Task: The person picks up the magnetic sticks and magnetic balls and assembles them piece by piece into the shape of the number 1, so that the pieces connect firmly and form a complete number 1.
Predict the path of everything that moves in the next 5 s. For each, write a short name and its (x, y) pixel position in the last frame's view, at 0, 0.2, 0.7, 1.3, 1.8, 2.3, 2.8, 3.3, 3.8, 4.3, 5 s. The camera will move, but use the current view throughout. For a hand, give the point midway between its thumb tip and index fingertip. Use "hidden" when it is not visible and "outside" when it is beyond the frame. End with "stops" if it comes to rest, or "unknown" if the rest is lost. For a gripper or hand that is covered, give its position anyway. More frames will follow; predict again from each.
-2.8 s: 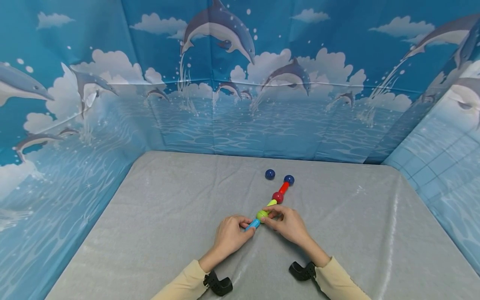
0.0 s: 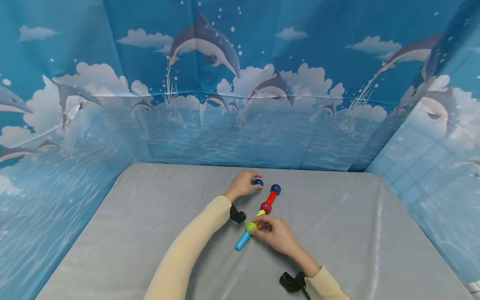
dark blue magnetic ball: (258, 183) (258, 183) (252, 185) (239, 197) (227, 214) (226, 231) (229, 239) (228, 246) (227, 249) (227, 252) (228, 255)
multicolored chain of magnetic sticks and balls: (260, 214) (260, 214) (260, 214) (259, 213) (257, 211) (255, 209) (252, 209) (250, 209) (248, 209) (247, 208) (243, 208)
left hand: (269, 182) (271, 183) (264, 185) (250, 197) (238, 214) (236, 230) (238, 238) (237, 245) (237, 248) (237, 252) (239, 254)
right hand: (258, 228) (258, 228) (258, 229) (257, 227) (256, 226) (254, 224) (253, 224) (252, 223) (249, 223) stops

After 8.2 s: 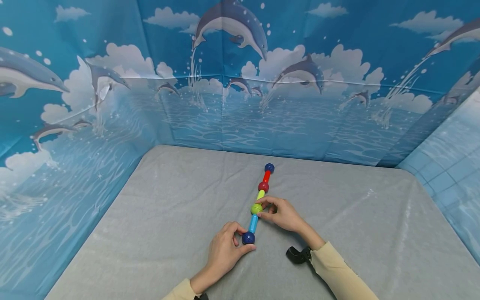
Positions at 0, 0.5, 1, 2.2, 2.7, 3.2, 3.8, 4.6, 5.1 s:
dark blue magnetic ball: (248, 238) (249, 238) (248, 238) (248, 238) (248, 238) (249, 237) (251, 238) (259, 239) (262, 239)
left hand: (258, 240) (258, 240) (258, 240) (259, 239) (259, 239) (260, 238) (262, 239) (268, 241) (271, 241)

